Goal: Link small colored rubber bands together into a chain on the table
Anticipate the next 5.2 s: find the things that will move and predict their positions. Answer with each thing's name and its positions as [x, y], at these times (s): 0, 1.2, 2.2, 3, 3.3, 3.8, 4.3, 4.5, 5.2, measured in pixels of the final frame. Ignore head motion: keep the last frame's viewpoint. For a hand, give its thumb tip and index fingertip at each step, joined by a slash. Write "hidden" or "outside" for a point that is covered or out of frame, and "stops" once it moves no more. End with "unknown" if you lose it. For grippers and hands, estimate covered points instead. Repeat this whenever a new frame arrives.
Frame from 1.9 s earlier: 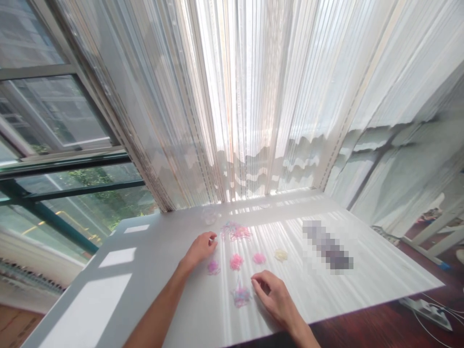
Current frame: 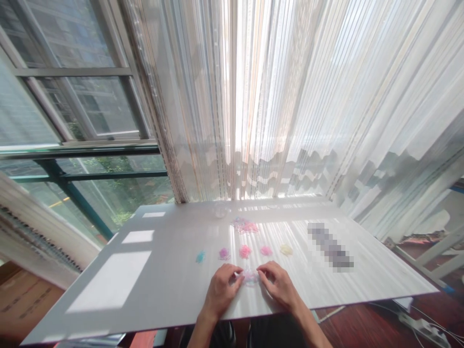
left hand: [242, 275]/[243, 274] [243, 278]/[245, 272] [244, 270]/[248, 266] [248, 276]/[249, 266] [247, 273]/[249, 269] stops
right hand: [260, 271]/[257, 274] [259, 269]/[257, 272] [260, 268]/[256, 270] [253, 266]/[252, 271] [250, 268]/[248, 273] [255, 263]/[252, 268] [254, 273]/[251, 272] stops

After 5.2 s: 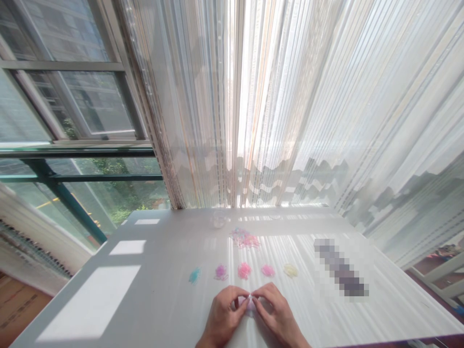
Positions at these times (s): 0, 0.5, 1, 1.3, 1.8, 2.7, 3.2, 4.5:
left hand: [247, 300]/[249, 298] [246, 298]/[248, 294] [247, 301]/[248, 298] [247, 301]/[249, 300] [247, 299]/[248, 300] [191, 283]/[193, 279] [191, 285]/[194, 280] [254, 313]/[259, 302]
right hand: [254, 298]/[251, 300] [254, 298]/[251, 299] [254, 299]/[251, 302] [254, 298]/[251, 302] [255, 298]/[251, 302] [255, 297]/[253, 305] [256, 295]/[253, 302] [265, 304]/[263, 309]

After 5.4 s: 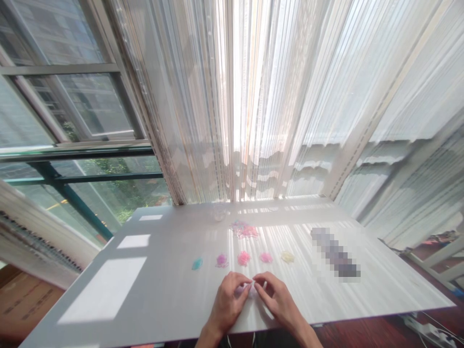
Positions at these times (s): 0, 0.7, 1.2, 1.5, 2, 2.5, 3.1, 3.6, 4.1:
left hand: [249, 286]/[252, 284] [250, 286]/[252, 285] [248, 288]/[251, 286] [248, 289]/[251, 286] [248, 288]/[251, 287] [248, 289]/[251, 287] [249, 288]/[251, 287] [247, 288]/[250, 288] [229, 273]/[230, 273]

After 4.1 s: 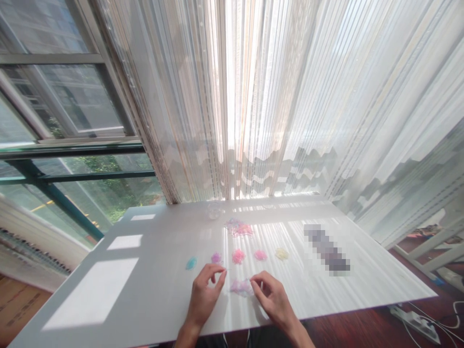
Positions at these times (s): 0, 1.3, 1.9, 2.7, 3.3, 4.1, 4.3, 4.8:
left hand: [224, 271]/[225, 272] [190, 267]/[193, 261] [191, 266]/[193, 262] [233, 290]/[237, 285] [234, 289]/[237, 291] [237, 287]/[239, 288] [238, 287]/[241, 288] [243, 288]/[247, 288]

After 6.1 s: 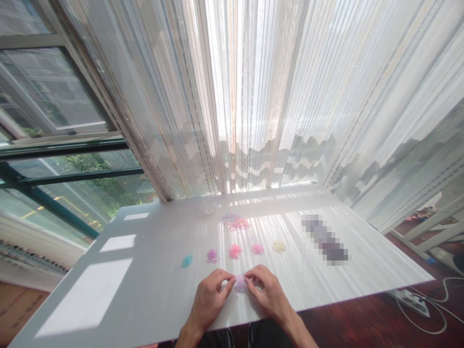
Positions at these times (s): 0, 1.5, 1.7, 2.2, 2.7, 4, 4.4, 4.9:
left hand: [234, 279]/[236, 283] [236, 283]/[237, 285] [235, 282]/[237, 284] [236, 282]/[238, 281] [238, 281]/[238, 282] [250, 247]/[253, 249] [251, 248]/[254, 249] [229, 255]/[232, 255]
right hand: [247, 279]/[245, 282] [248, 280]/[244, 283] [248, 280]/[244, 283] [247, 279]/[244, 281] [248, 278]/[246, 281] [272, 262]/[265, 257] [269, 261]/[264, 257] [267, 261]/[263, 258]

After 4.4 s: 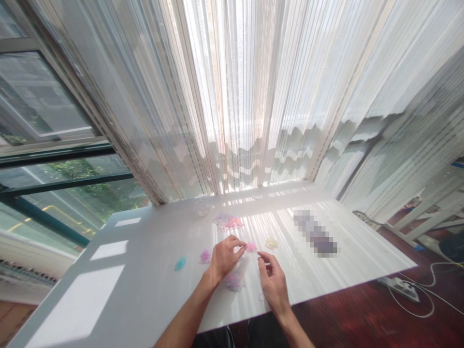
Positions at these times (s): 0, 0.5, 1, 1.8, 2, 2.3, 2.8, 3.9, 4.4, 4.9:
left hand: [244, 246]/[247, 247] [222, 255]/[224, 255] [210, 263]/[213, 266] [231, 270]/[234, 271] [227, 271]/[230, 274] [203, 263]/[206, 262] [200, 262]/[203, 262] [236, 262]/[240, 262] [240, 258]/[243, 258] [234, 256]/[237, 255]
right hand: [260, 258]/[257, 255] [259, 258]/[255, 256] [256, 260]/[253, 259] [240, 267]/[239, 269] [237, 267]/[235, 269] [247, 265]/[244, 266] [251, 274]/[247, 275] [253, 263]/[251, 258] [250, 259]/[248, 260] [259, 246]/[259, 250]

